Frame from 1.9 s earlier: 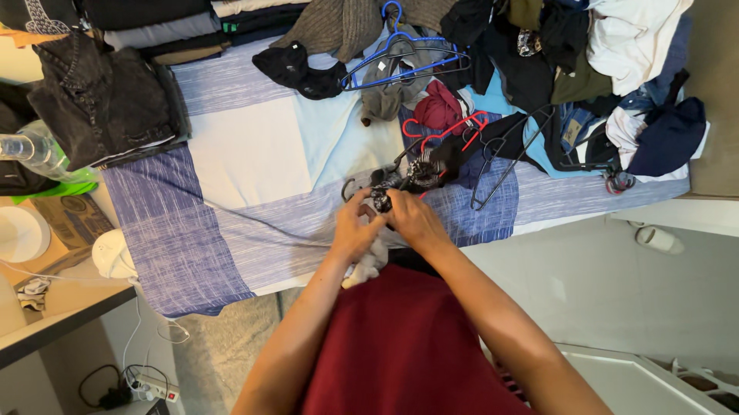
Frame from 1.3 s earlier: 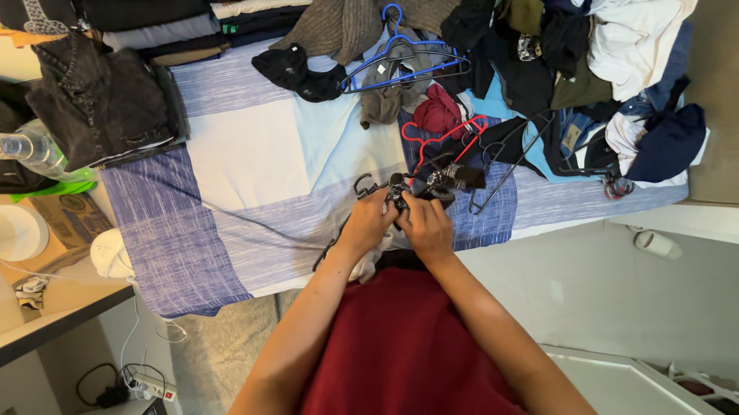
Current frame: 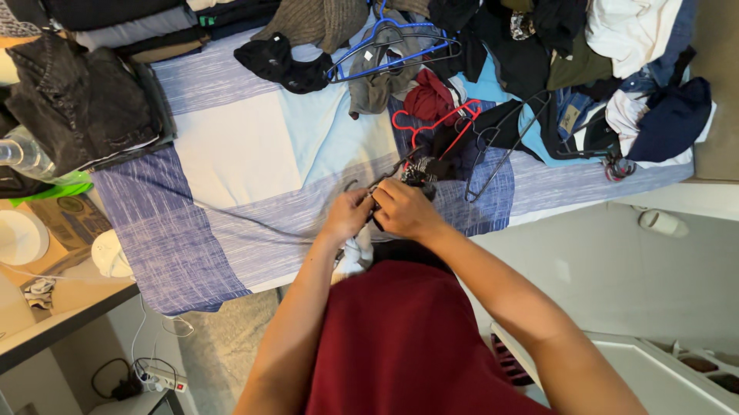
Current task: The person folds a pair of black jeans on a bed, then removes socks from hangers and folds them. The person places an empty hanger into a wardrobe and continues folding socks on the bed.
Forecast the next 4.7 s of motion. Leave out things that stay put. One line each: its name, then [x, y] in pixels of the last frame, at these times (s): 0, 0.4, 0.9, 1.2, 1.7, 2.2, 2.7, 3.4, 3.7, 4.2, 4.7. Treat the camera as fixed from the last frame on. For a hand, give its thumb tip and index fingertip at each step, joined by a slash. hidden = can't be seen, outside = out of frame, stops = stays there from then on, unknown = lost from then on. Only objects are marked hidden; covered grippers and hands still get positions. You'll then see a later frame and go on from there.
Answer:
black plastic hanger: [375, 198] [353, 192] [349, 196] [346, 195] [359, 186] [359, 214] [367, 223] [377, 223] [370, 227] [369, 216] [370, 216]
black patterned sock: [376, 201] [366, 195] [368, 192] [364, 197] [366, 181] [376, 189] [370, 196] [381, 191] [375, 192] [377, 190] [377, 198]
black patterned sock: [420, 172] [414, 171] [424, 186] [404, 161] [410, 146] [408, 155] [411, 156] [423, 156] [400, 149] [420, 150] [424, 160]
off-white sock: [361, 248] [349, 246] [354, 242] [357, 240] [362, 242] [368, 264] [372, 268] [380, 269] [396, 268] [389, 271] [381, 272]
white Nike sock: [346, 263] [338, 265] [344, 259] [347, 253] [348, 270] [339, 287] [345, 284] [352, 284] [364, 290] [354, 272] [348, 271]
left hand: [372, 198]/[375, 198] [363, 207]/[361, 202] [369, 199]/[364, 192] [358, 189]/[363, 189] [371, 185]/[364, 174] [366, 191]/[371, 179] [376, 199]/[368, 194] [376, 197]/[378, 188] [366, 193]/[366, 185] [375, 198]/[369, 185] [368, 202]/[368, 187]
right hand: [382, 206]/[381, 198] [378, 209]/[380, 196] [376, 213]/[380, 203] [377, 203]/[378, 189] [381, 187]/[380, 177] [392, 198]/[391, 189] [389, 206]/[385, 186] [394, 209]/[393, 197] [390, 198]/[388, 188] [392, 202]/[394, 189] [387, 215]/[391, 200]

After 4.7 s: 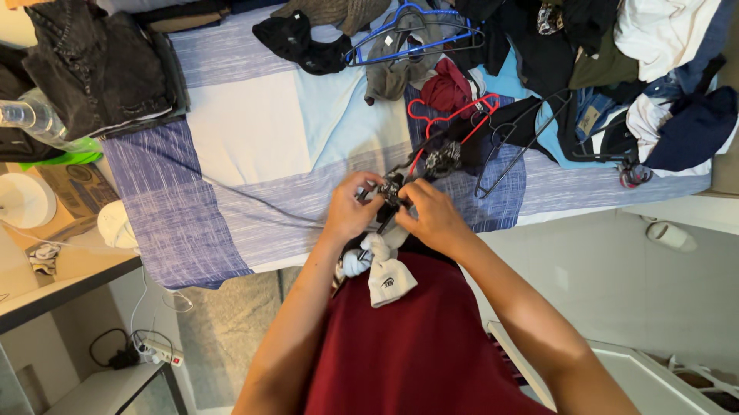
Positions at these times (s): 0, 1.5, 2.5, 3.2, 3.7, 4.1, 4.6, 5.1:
black plastic hanger: [381, 210] [386, 192] [374, 197] [374, 171] [381, 183] [415, 162] [408, 209] [412, 175]
black patterned sock: [390, 193] [407, 191] [402, 157] [421, 148] [439, 140] stops
black patterned sock: [441, 158] [467, 156] [452, 158] [428, 152] [401, 192] [386, 198] [383, 182] [401, 155]
off-white sock: [387, 267] [388, 257] [377, 256] [359, 253] [374, 241] [390, 165] [413, 244] [390, 221]
white Nike sock: [353, 263] [359, 252] hidden hidden [345, 264] [385, 267] [441, 271] [473, 267]
left hand: [379, 196]/[381, 180] [398, 193]/[401, 177] [388, 198]/[389, 197] [387, 191]/[381, 203] [382, 201]/[379, 216] [401, 195]/[390, 177] [374, 161]/[381, 171] [386, 156]/[331, 135]
right hand: [398, 211]/[404, 196] [420, 211]/[417, 203] [436, 175]/[431, 181] [423, 183]/[437, 135] [397, 225]/[394, 172] [398, 203]/[409, 172] [408, 199]/[406, 183] [412, 178]/[425, 147]

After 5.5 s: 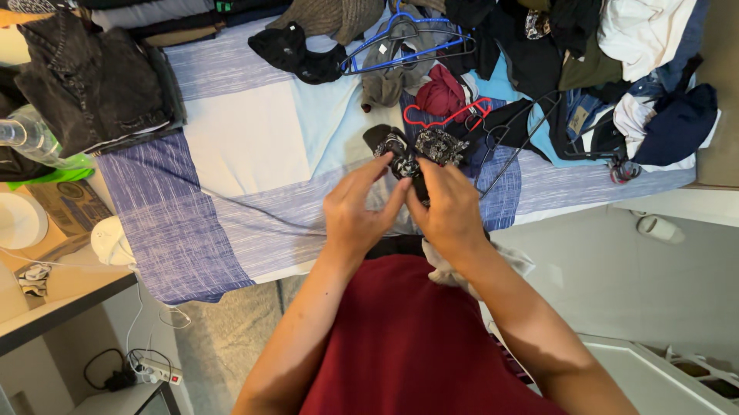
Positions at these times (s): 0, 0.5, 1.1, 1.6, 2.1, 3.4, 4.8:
black plastic hanger: [433, 207] [428, 230] [423, 225] [420, 220] [422, 220] [408, 203] [383, 183]
black patterned sock: [398, 156] [401, 182] [392, 189] [394, 164] [395, 178] [390, 171] [386, 173]
off-white sock: [445, 265] [455, 279] [447, 268] [436, 256] [452, 264] [424, 239] hidden
white Nike sock: [508, 263] [479, 310] [474, 295] [461, 276] [478, 286] [447, 249] hidden
left hand: [407, 178]/[387, 152] [392, 182]/[391, 171] [382, 187]/[382, 187] [404, 179]/[383, 163] [390, 184]/[386, 169] [381, 173]/[380, 166] [391, 187]/[383, 180]
right hand: [408, 185]/[419, 159] [407, 202]/[412, 187] [402, 197]/[401, 180] [410, 182]/[418, 162] [403, 192]/[407, 175] [402, 179]/[399, 157] [398, 193]/[412, 191]

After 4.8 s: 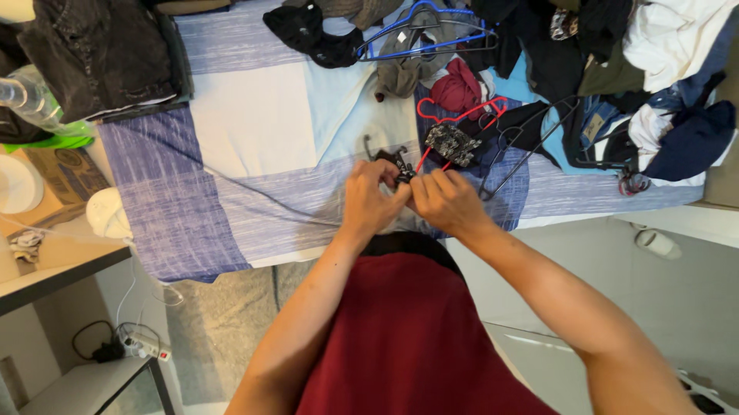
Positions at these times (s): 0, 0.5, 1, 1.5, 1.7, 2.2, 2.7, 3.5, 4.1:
black plastic hanger: [395, 179] [392, 199] [392, 192] [395, 193] [395, 184] [374, 134] [392, 185] [395, 208] [371, 205]
black patterned sock: [398, 168] [400, 176] [399, 170] [394, 197] [403, 182] [378, 140] [396, 166] [417, 189] [411, 187]
off-white sock: hidden [381, 222] [380, 230] [380, 228] [380, 227] [375, 198] [381, 222] [369, 235] hidden
left hand: [402, 183]/[395, 176] [385, 177]/[387, 164] [393, 181]/[385, 175] [386, 168]/[387, 165] [393, 180]/[386, 177] [358, 153]/[352, 159] [382, 157]/[375, 165] [409, 177]/[413, 165] [365, 165]/[384, 180]
right hand: [409, 190]/[423, 189] [401, 205]/[413, 205] [405, 191]/[418, 194] [413, 189]/[419, 190] [401, 202]/[418, 188] [398, 193]/[413, 191] [395, 196]/[409, 198] [410, 203]/[429, 192] [502, 157]/[490, 167]

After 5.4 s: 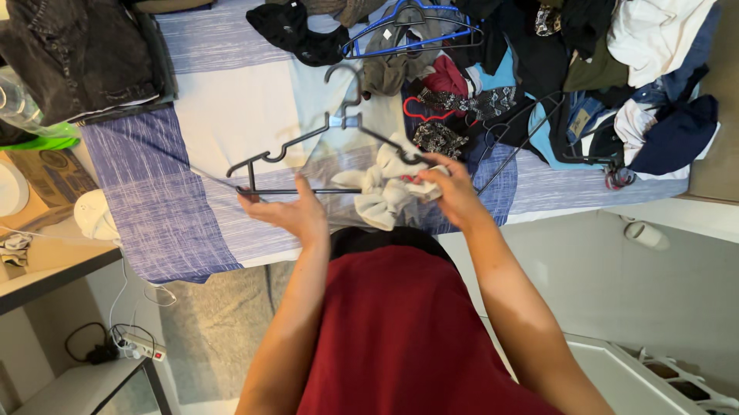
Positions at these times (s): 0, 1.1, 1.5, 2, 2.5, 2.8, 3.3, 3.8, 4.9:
black plastic hanger: [335, 156] [384, 181] [384, 198] [364, 236] [363, 249] [354, 254] [363, 249] [357, 245] [362, 221]
off-white sock: [383, 190] [415, 148] [416, 170] [420, 186] [418, 175] [413, 185] [400, 195] [406, 194] [397, 185]
white Nike sock: [416, 173] [373, 141] [380, 158] [391, 211] [390, 223] [386, 233] [379, 236] [383, 232] [367, 231]
left hand: [297, 174]/[242, 193] [384, 170]/[376, 161] [383, 173]/[380, 171] [403, 201]/[414, 173] [405, 192]/[400, 177] [398, 178]/[396, 186] [399, 181]/[386, 198] [396, 202]/[398, 192] [388, 167]/[383, 162]
right hand: [425, 171]/[419, 158] [408, 178]/[411, 169] [412, 184]/[402, 182] [423, 191]/[415, 198] [419, 206]/[428, 180] [410, 210]/[421, 192] [400, 214]/[402, 202] [404, 209]/[413, 201] [405, 205]/[418, 196]

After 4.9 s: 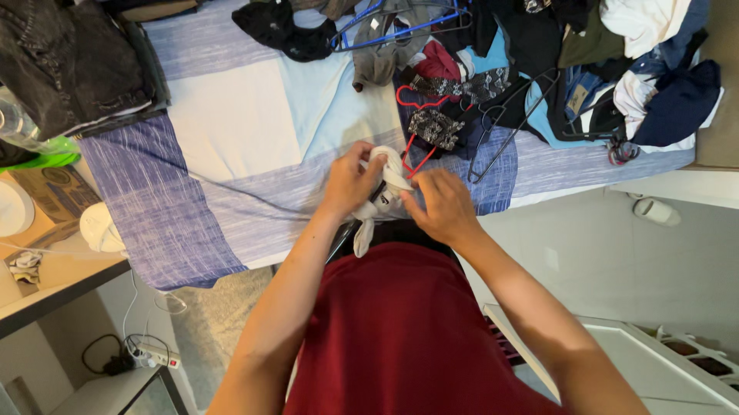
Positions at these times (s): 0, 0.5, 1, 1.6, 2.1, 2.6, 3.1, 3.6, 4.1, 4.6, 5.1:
black plastic hanger: [360, 213] [364, 203] [374, 171] [379, 172] [402, 161] [384, 211] [381, 226] [375, 228] [367, 243] [386, 250] [387, 250]
off-white sock: [391, 173] [382, 163] [483, 163] [455, 105] stops
white Nike sock: [366, 222] [354, 223] [358, 163] [381, 132] [397, 125] [382, 129] [374, 142] [375, 153] [377, 199] [380, 203] [375, 206]
left hand: [383, 157]/[378, 152] [355, 160]/[369, 166] [367, 165]/[366, 169] [371, 165]/[379, 168] [383, 154]/[391, 142] [393, 165]/[385, 152] [384, 161]/[373, 157] [379, 173]/[381, 151] [376, 178]/[382, 173] [390, 188]/[381, 179] [376, 187]/[372, 180]
right hand: [402, 193]/[415, 183] [411, 192]/[411, 190] [569, 120]/[540, 130] [406, 180]/[414, 156] [402, 174]/[407, 147] [406, 175]/[406, 147] [389, 176]/[400, 162] [398, 181]/[403, 173] [393, 191]/[394, 181] [391, 197]/[403, 182] [382, 197]/[392, 184]

